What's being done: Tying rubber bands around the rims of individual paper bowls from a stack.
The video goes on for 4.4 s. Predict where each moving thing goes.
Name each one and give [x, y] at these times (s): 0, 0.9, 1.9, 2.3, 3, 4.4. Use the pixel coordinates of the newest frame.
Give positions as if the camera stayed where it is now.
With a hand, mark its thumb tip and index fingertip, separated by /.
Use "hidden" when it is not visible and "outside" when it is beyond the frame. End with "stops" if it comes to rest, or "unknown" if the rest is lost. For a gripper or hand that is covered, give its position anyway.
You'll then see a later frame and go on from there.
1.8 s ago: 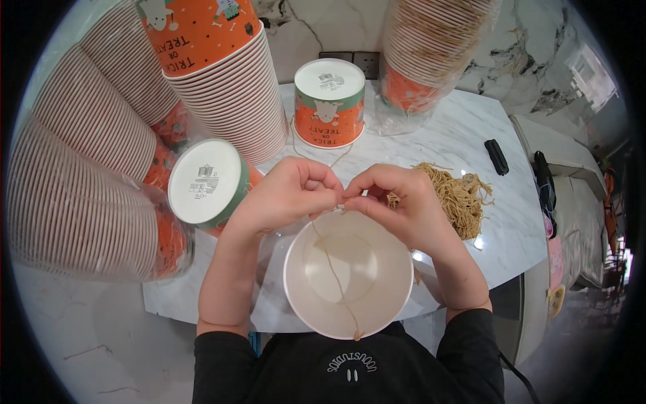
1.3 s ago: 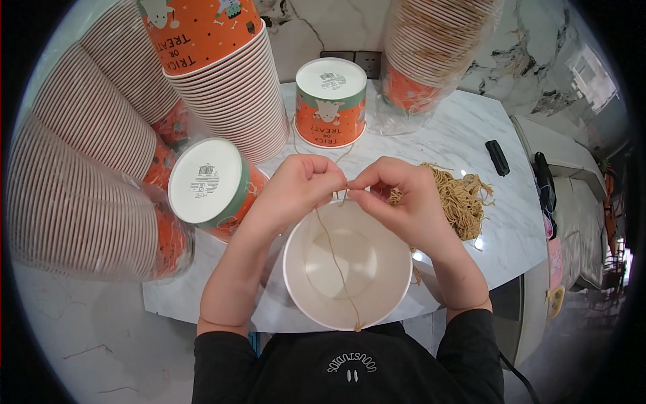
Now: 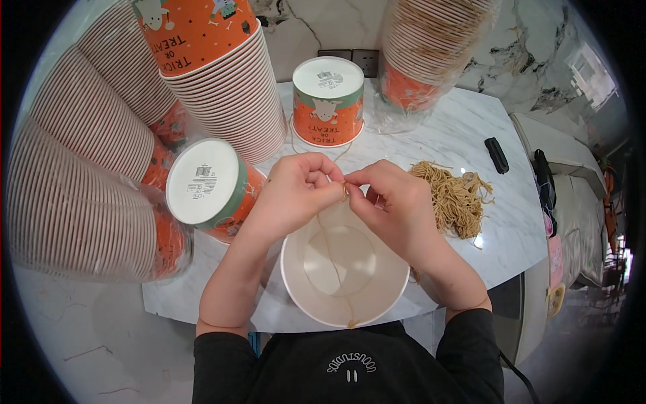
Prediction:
left hand: [341, 187]/[336, 186] [335, 199]/[334, 191] [339, 194]/[335, 195] [335, 186]/[335, 191] [335, 175]/[334, 189] [332, 197]/[333, 188]
right hand: [352, 193]/[354, 181] [353, 200]/[353, 198] [352, 204]/[352, 192] [343, 206]/[349, 196] stops

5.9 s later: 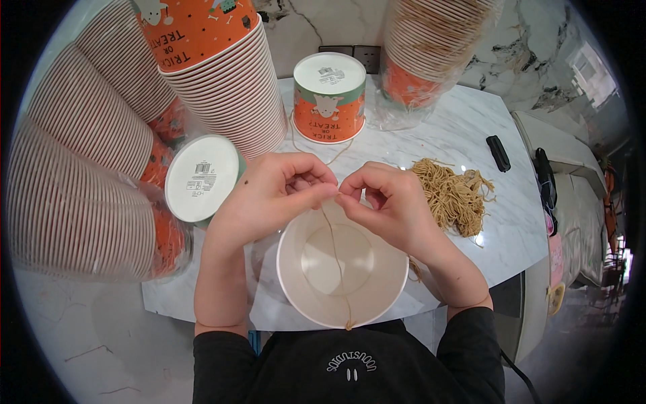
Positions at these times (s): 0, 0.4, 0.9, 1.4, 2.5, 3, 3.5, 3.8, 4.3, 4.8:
orange Halloween paper bucket: [342, 263] [341, 263] [340, 265] [339, 260] [347, 266] [354, 262] [350, 269] [353, 279] [353, 224] [326, 49]
piece of tan twine: [335, 251] [329, 255] [319, 259] [322, 254] [324, 258] [333, 254] [341, 257] [331, 270] [350, 262] [310, 123]
left hand: [333, 193]/[330, 190] [329, 203]/[322, 202] [318, 217]/[312, 211] [317, 208]/[314, 203] [328, 203]/[317, 206] [324, 186]/[321, 191] [350, 204]/[340, 187] [342, 223]/[315, 207] [331, 290]/[307, 266] [309, 155]/[297, 127]
right hand: [344, 204]/[349, 196] [345, 211]/[348, 201] [351, 212]/[353, 206] [352, 209]/[357, 201] [357, 208]/[355, 202] [354, 199]/[357, 188] [348, 212]/[352, 199] [354, 222]/[353, 211] [408, 176]/[409, 163] [382, 65]/[386, 63]

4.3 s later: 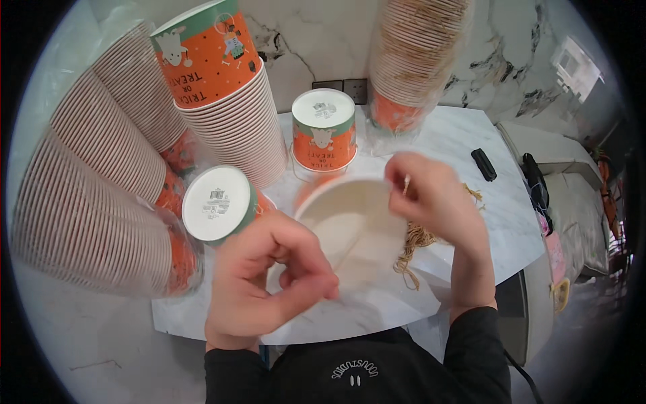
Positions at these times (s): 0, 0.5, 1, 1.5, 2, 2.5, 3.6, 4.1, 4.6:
orange Halloween paper bucket: [349, 230] [317, 86] [317, 88] [322, 98] [316, 101] [342, 117] [344, 131] stops
orange Halloween paper bucket: [224, 208] [224, 208] [224, 208] [224, 208] [224, 208] [224, 208] [225, 213] [218, 238] [189, 282]
short stack of orange paper buckets: hidden hidden hidden hidden hidden hidden hidden [278, 243] [265, 246]
piece of tan twine: [348, 252] [307, 154] [317, 150] [331, 184] stops
left hand: [335, 282]/[315, 260] [309, 181]/[297, 157] [326, 189]/[307, 159] [335, 189]/[313, 145] [343, 211]/[335, 172] [350, 215]/[332, 175] [234, 225]/[220, 211] [213, 254]/[204, 255] [152, 341]/[150, 345]
right hand: [396, 192]/[396, 181] [368, 97]/[371, 94] [365, 101]/[366, 97] [378, 112]/[383, 114] [317, 119]/[357, 62] [340, 143]/[379, 104] [294, 250]/[293, 242] [282, 235]/[278, 243] [280, 242]/[275, 252]

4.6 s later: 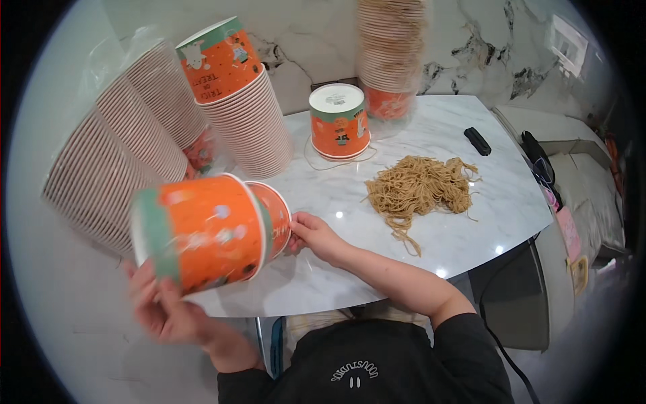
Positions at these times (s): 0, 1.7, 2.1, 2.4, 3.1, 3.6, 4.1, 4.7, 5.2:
orange Halloween paper bucket: [202, 233] [340, 232] [340, 216] [328, 222] [312, 191] [312, 191] [319, 201] [309, 170] [314, 186]
short stack of orange paper buckets: [273, 219] [236, 191] stops
piece of tan twine: hidden [409, 104] [392, 151] [379, 184] [359, 225] [353, 215] [360, 170] [351, 200] [345, 179]
left hand: [161, 282]/[158, 284] [277, 239]/[298, 230] [281, 234]/[296, 221] [268, 254]/[270, 236] [342, 240]/[348, 213] [343, 219]/[339, 206] [362, 273]/[366, 216] [345, 205]/[332, 191] [337, 209]/[330, 177]
right hand: [287, 221]/[284, 231] [435, 3]/[419, 2] outside [383, 186]/[382, 179] [366, 230]/[360, 220] [363, 221]/[351, 211] [360, 160]/[361, 164] [356, 198]/[356, 189] [351, 189]/[345, 171]

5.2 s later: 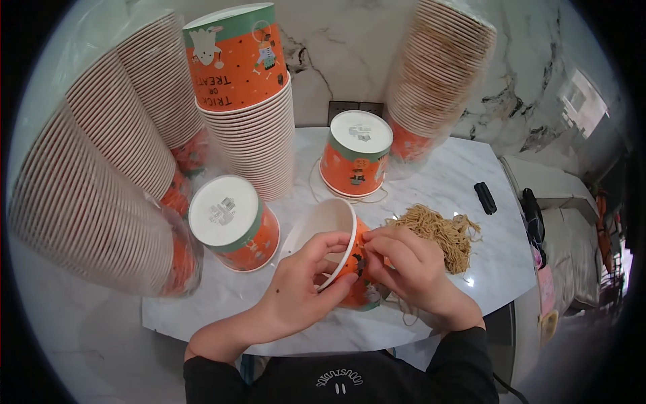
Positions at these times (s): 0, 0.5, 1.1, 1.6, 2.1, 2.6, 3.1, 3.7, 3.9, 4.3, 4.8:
orange Halloween paper bucket: [333, 252] [325, 252] [328, 251] [327, 277] [319, 266] [316, 336] [331, 324] [324, 315] [322, 312] [333, 311] [339, 304]
piece of tan twine: [366, 247] [363, 247] [361, 243] [351, 248] [347, 285] [336, 277] [347, 260] [338, 236] [338, 232] [336, 240] [340, 242]
left hand: [351, 277]/[349, 238] [351, 277]/[351, 240] [347, 258]/[352, 235] [346, 258]/[353, 255] [335, 284]/[332, 281] [337, 293]/[330, 256] [342, 269]/[342, 265] [338, 251]/[341, 253] [335, 249]/[339, 254] [343, 250]/[342, 244] [343, 242]/[347, 219]
right hand: [370, 257]/[371, 241] [368, 255]/[369, 241] [367, 253]/[367, 240] [362, 256]/[354, 243] [350, 290]/[344, 274] [343, 279]/[338, 275] [345, 255]/[348, 245] [355, 246]/[338, 232] [355, 245]/[351, 237] [346, 237]/[346, 229] [354, 238]/[353, 233]

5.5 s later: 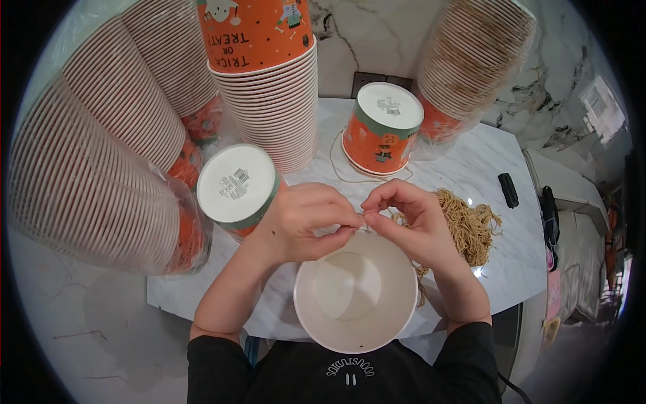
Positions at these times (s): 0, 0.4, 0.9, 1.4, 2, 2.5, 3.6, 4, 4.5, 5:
piece of tan twine: [362, 220] [353, 229] [365, 229] [362, 229] [363, 233] [355, 227] stops
right hand: [369, 220]/[367, 209] [363, 231]/[365, 216] [373, 238]/[374, 228] [369, 230]/[370, 222] [370, 238]/[377, 230] [361, 247]/[368, 233] [362, 244]/[366, 237] [358, 247]/[365, 232] [361, 242]/[366, 231] [365, 239]/[368, 230]

